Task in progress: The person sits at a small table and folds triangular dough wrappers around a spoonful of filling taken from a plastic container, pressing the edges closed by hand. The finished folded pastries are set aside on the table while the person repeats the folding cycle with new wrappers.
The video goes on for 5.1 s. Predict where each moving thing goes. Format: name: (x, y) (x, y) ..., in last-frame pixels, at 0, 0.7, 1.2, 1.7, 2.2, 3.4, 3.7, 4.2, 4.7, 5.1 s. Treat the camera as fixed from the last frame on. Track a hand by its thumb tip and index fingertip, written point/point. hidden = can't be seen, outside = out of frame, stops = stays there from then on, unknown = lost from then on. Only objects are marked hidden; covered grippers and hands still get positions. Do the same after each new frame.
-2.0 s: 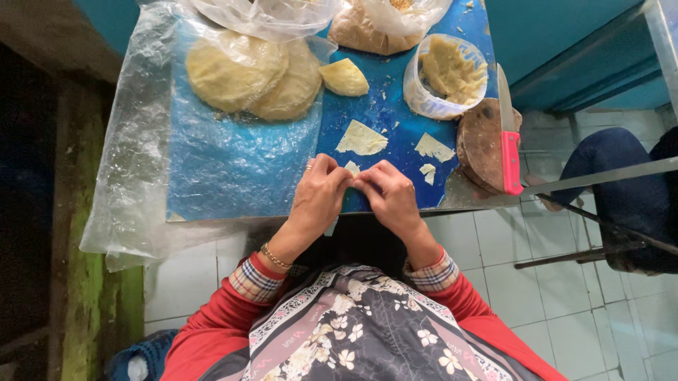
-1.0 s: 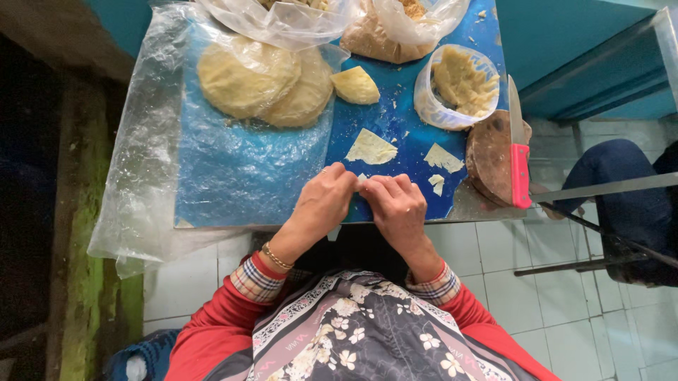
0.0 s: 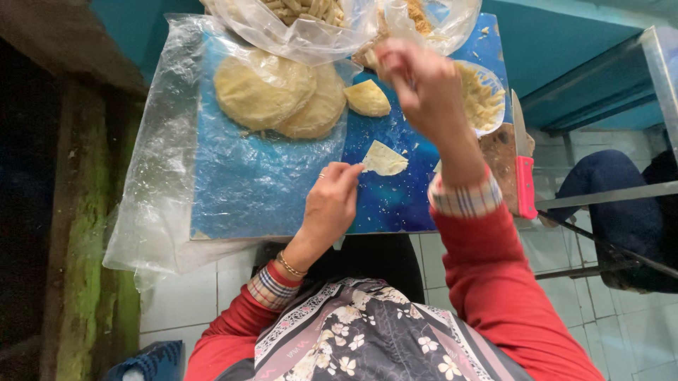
tiny dough scrap: (446, 195) (446, 195) (419, 194) (392, 170) hidden hidden hidden hidden hidden hidden
left hand: (356, 182)/(362, 166) (365, 193)/(364, 175) (406, 202)/(409, 185) (370, 167)/(365, 167) (363, 168)/(362, 162) (364, 175)/(370, 163) stops
right hand: (386, 65)/(383, 54) (457, 189)/(459, 184) (422, 195)/(421, 187) (389, 171)/(395, 156) (472, 140)/(476, 124) (436, 143)/(416, 132) (402, 159)/(375, 146) (394, 148)/(375, 136) (401, 171)/(383, 157) (450, 63)/(445, 54)

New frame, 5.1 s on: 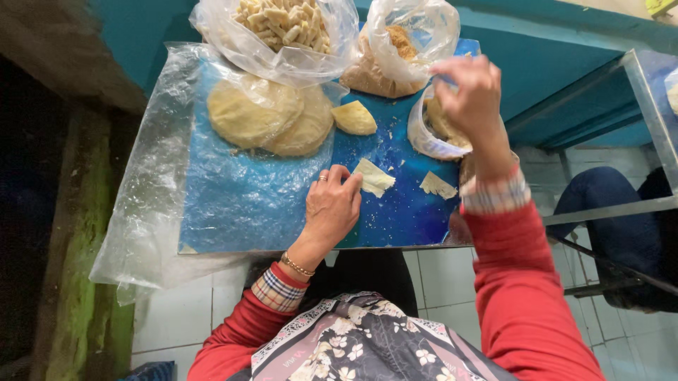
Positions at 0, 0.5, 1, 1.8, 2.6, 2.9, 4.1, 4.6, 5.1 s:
small plastic spoon: hidden hidden (409, 46) (388, 167) (393, 163) (437, 61) hidden hidden hidden
left hand: (357, 190)/(358, 181) (356, 192)/(358, 174) (350, 187)/(355, 176) (356, 183)/(371, 170) (357, 192)/(366, 181) (348, 188)/(351, 176) (352, 175)/(347, 175) (356, 178)/(355, 174) (363, 188)/(363, 176)
right hand: (435, 85)/(430, 77) (409, 46)/(411, 44) (416, 37)/(412, 37) (404, 161)/(399, 160) (414, 159)/(408, 154) (464, 64)/(456, 64) (383, 176)/(388, 169) (383, 176)/(388, 173) (375, 192)/(374, 176)

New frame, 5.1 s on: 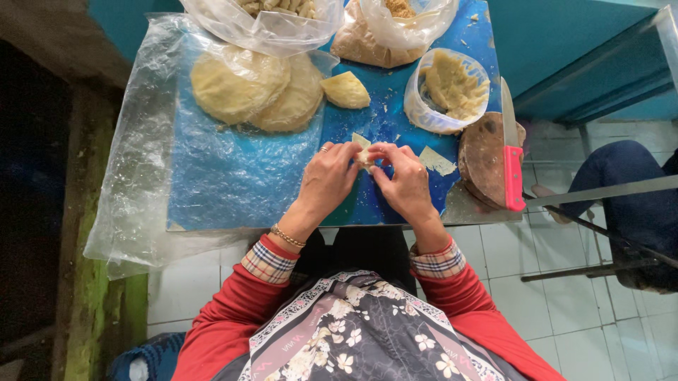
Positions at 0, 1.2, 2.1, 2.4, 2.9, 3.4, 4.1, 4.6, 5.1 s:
torn triangular wrapper piece: (436, 161) (436, 161) (436, 161) (436, 161) (436, 161) (429, 157) (420, 152) (371, 100) (354, 81)
left hand: (358, 164)/(358, 152) (349, 163)/(346, 166) (356, 163)/(351, 165) (354, 169)/(357, 165) (335, 151)/(342, 139) (341, 160)/(348, 149) (342, 154)/(346, 148) stops
right hand: (371, 168)/(370, 151) (357, 168)/(365, 162) (362, 172)/(365, 168) (367, 169)/(365, 159) (365, 148)/(362, 129) outside (424, 159)/(426, 158) (370, 108)/(373, 102) (362, 81)/(361, 77)

